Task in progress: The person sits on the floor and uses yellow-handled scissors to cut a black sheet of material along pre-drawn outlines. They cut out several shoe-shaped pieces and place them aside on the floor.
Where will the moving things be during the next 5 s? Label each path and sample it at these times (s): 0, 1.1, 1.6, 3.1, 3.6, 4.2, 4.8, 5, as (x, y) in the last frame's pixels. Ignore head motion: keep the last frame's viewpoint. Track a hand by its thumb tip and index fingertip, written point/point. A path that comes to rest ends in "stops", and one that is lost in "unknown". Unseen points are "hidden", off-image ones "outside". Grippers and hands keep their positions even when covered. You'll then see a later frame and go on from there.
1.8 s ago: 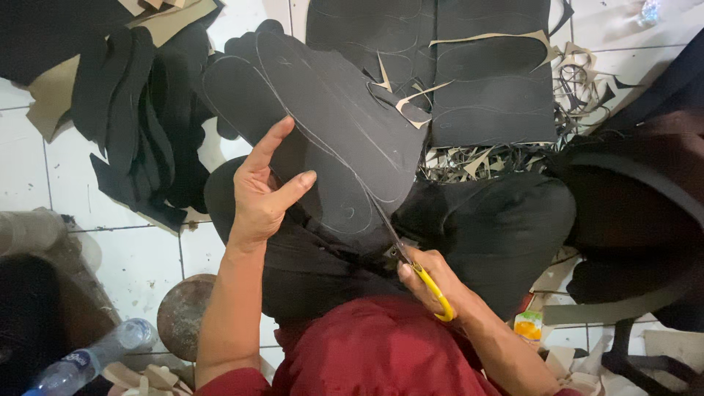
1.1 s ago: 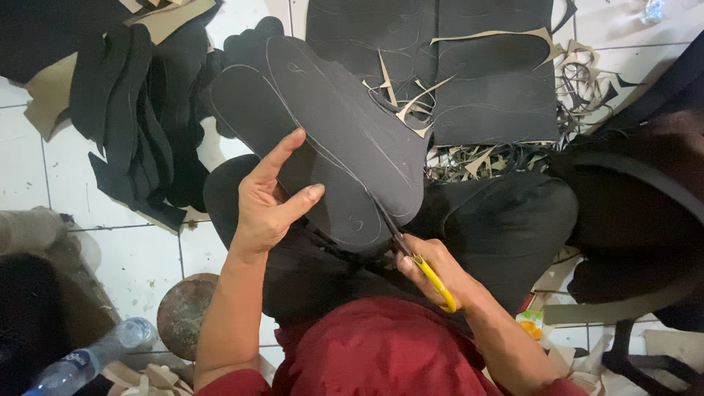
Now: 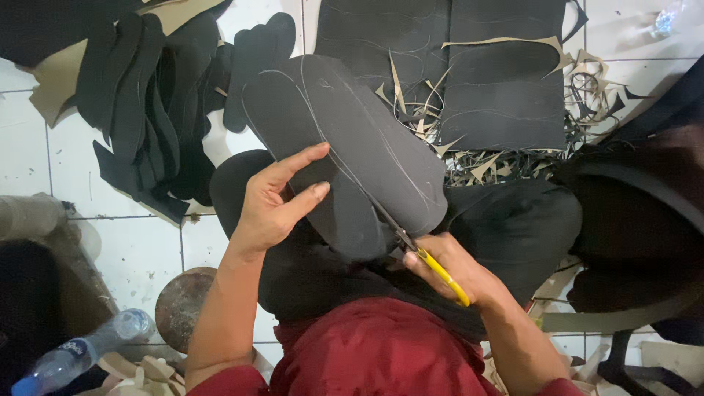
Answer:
yellow-handled scissors: (416, 249) (377, 242) (386, 257) (354, 217) (353, 224) (386, 232) (378, 256) (381, 252)
black sheet with drawn outlines: (357, 147) (361, 144) (370, 148) (385, 157) (387, 151) stops
black shoe-shaped piece: hidden (309, 191) (321, 216) (326, 245) (308, 234) (309, 142) (250, 120) (260, 120)
left hand: (329, 193)/(322, 149) (318, 200)/(309, 139) (311, 191)/(290, 138) (315, 212)/(310, 183) (301, 207)/(300, 194) (340, 207)/(326, 180) (322, 176)/(290, 153) (335, 183)/(300, 156)
right hand: (406, 256)/(427, 270) (364, 248)/(376, 261) (359, 262)/(350, 243) (342, 215)/(349, 238) (347, 234)/(349, 253) (379, 237)/(371, 252) (362, 268)/(366, 238) (369, 259)/(364, 257)

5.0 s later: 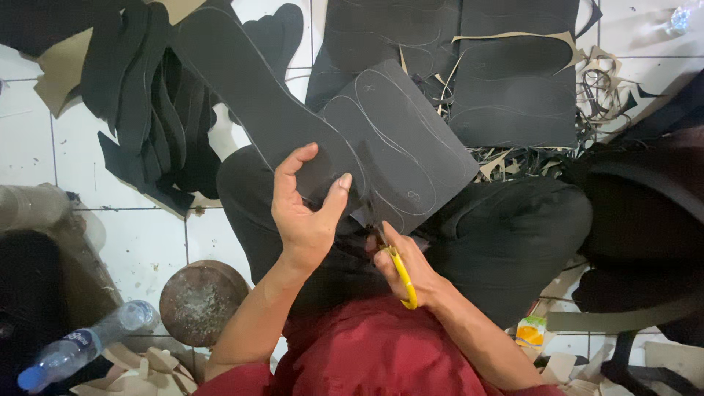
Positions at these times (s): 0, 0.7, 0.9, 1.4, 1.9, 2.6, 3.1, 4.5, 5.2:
yellow-handled scissors: (388, 249) (388, 244) (393, 230) (399, 234) (395, 240) (398, 232) (402, 235) (412, 244) (418, 255)
black shoe-shaped piece: (271, 112) (274, 108) (294, 110) (301, 112) (299, 119) (317, 131) (322, 139) (354, 177) (359, 192)
left hand: (345, 178)/(311, 150) (346, 180)/(314, 148) (355, 191)/(331, 158) (352, 194)/(333, 159) (334, 175)/(308, 127) (349, 186)/(332, 139) (344, 188)/(328, 136) (362, 189)/(341, 135) (355, 177)/(336, 123)
right hand: (377, 256)/(371, 253) (379, 249)/(380, 253) (380, 237)/(380, 237) (387, 233)/(388, 244) (384, 243)/(390, 249) (387, 240)/(386, 238) (389, 240)/(397, 244) (383, 236)/(387, 244) (394, 252)/(373, 230)

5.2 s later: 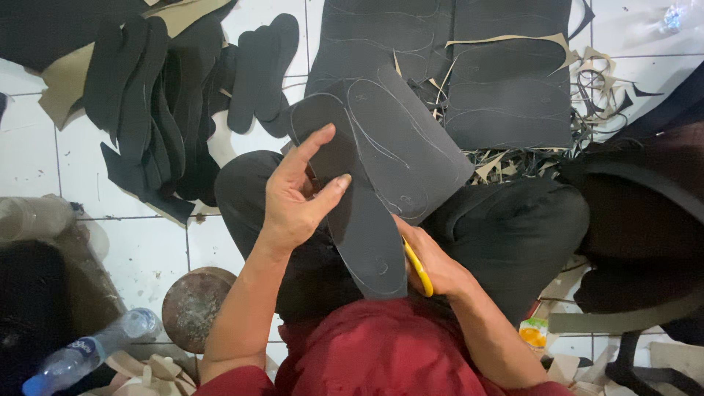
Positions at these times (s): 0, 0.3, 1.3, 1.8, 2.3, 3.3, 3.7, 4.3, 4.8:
yellow-handled scissors: (411, 257) (420, 266) (410, 250) (407, 243) (406, 221) (421, 227) (429, 228) (439, 234) (431, 228)
black shoe-shaped piece: (351, 196) (357, 205) (379, 222) (370, 225) (377, 242) (340, 251) (322, 254) (307, 253) (314, 256)
left hand: (347, 181)/(326, 129) (352, 184)/(331, 134) (372, 205)/(354, 152) (357, 186)/(338, 143) (367, 206)/(360, 168) (352, 214)/(358, 176) (343, 216)/(354, 178) (334, 222)/(353, 191) (341, 229)/(367, 202)
right hand: (388, 255)/(367, 233) (379, 260)/(370, 225) (380, 239)/(376, 214) (382, 247)/(381, 232) (392, 215)/(385, 215) (407, 226)/(416, 230) (415, 229)/(424, 235) (425, 237)/(442, 244) (417, 240)/(430, 238)

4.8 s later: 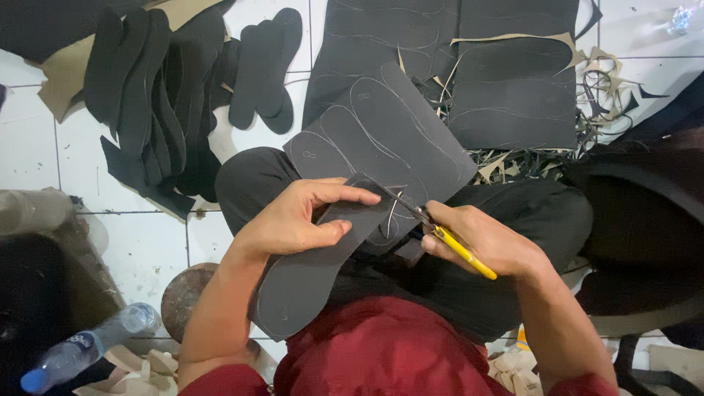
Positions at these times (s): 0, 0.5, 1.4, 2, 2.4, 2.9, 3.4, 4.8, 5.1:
yellow-handled scissors: (435, 229) (428, 235) (420, 219) (414, 225) (415, 222) (420, 227) (427, 233) (423, 237) (421, 239)
black shoe-shaped piece: (317, 255) (314, 269) (363, 135) (311, 127) (312, 134) (316, 129) (314, 112) (339, 119) (338, 120)
left hand: (344, 229)/(371, 202) (355, 226)/(379, 217) (366, 185)/(359, 149) (394, 173)/(363, 137) (401, 176)/(365, 141) (407, 181)/(376, 138) (389, 180)/(365, 129) (371, 183)/(356, 131) (367, 183)/(350, 131)
right hand: (421, 241)/(434, 239) (418, 246)/(435, 249) (409, 223)/(404, 231) (405, 235)/(391, 231) (404, 228)/(390, 214) (409, 224)/(398, 225) (416, 234)/(413, 239) (410, 242)/(406, 244) (408, 237)/(413, 248)

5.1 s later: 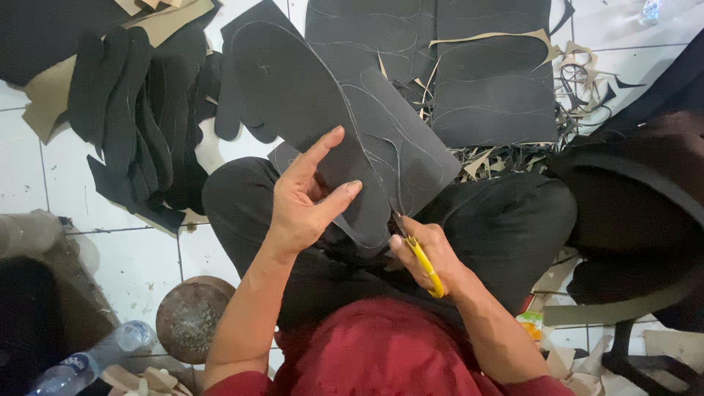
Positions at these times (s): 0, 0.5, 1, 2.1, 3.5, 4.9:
yellow-handled scissors: (409, 239) (412, 236) (411, 243) (404, 231) (416, 218) (420, 219)
black shoe-shaped piece: (317, 126) (334, 140) (335, 149) (353, 185) (367, 225) (342, 239)
left hand: (350, 187)/(329, 137) (358, 185)/(340, 137) (360, 188)/(340, 139) (359, 177)/(332, 126) (376, 214)/(374, 171) (361, 214)/(363, 166)
right hand: (396, 238)/(402, 248) (397, 244)/(388, 230) (389, 242)/(393, 246) (390, 236)/(392, 234) (404, 223)/(402, 219) (409, 219)/(413, 224)

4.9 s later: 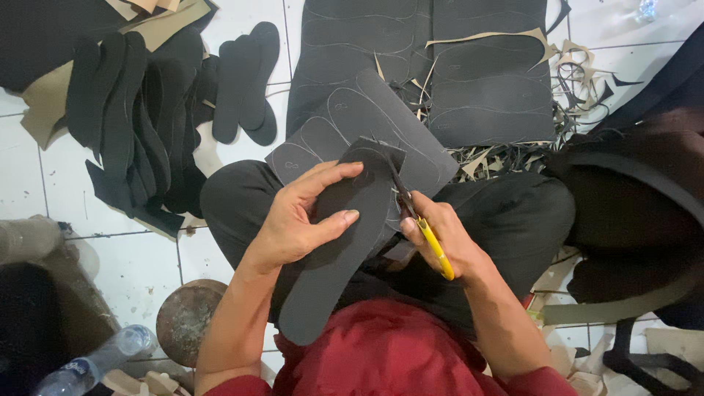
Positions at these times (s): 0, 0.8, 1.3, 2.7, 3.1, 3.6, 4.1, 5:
yellow-handled scissors: (418, 220) (426, 230) (419, 213) (418, 220) (422, 225) (419, 227) (421, 227) (435, 200)
black shoe-shaped piece: (339, 242) (306, 247) (308, 172) (270, 165) (265, 157) (262, 150) (267, 151) (295, 148)
left hand: (358, 216)/(359, 169) (334, 223)/(351, 182) (329, 225)/(351, 187) (359, 188)/(359, 196) (347, 193)/(348, 197) (341, 199)/(341, 196) (346, 200)/(347, 199) (341, 205)/(337, 175)
right hand: (407, 220)/(411, 225) (414, 232)/(422, 237) (409, 216)/(407, 223) (407, 221)/(413, 230) (410, 223)/(421, 233) (407, 233)/(417, 235) (410, 230)/(418, 234) (425, 205)/(425, 219)

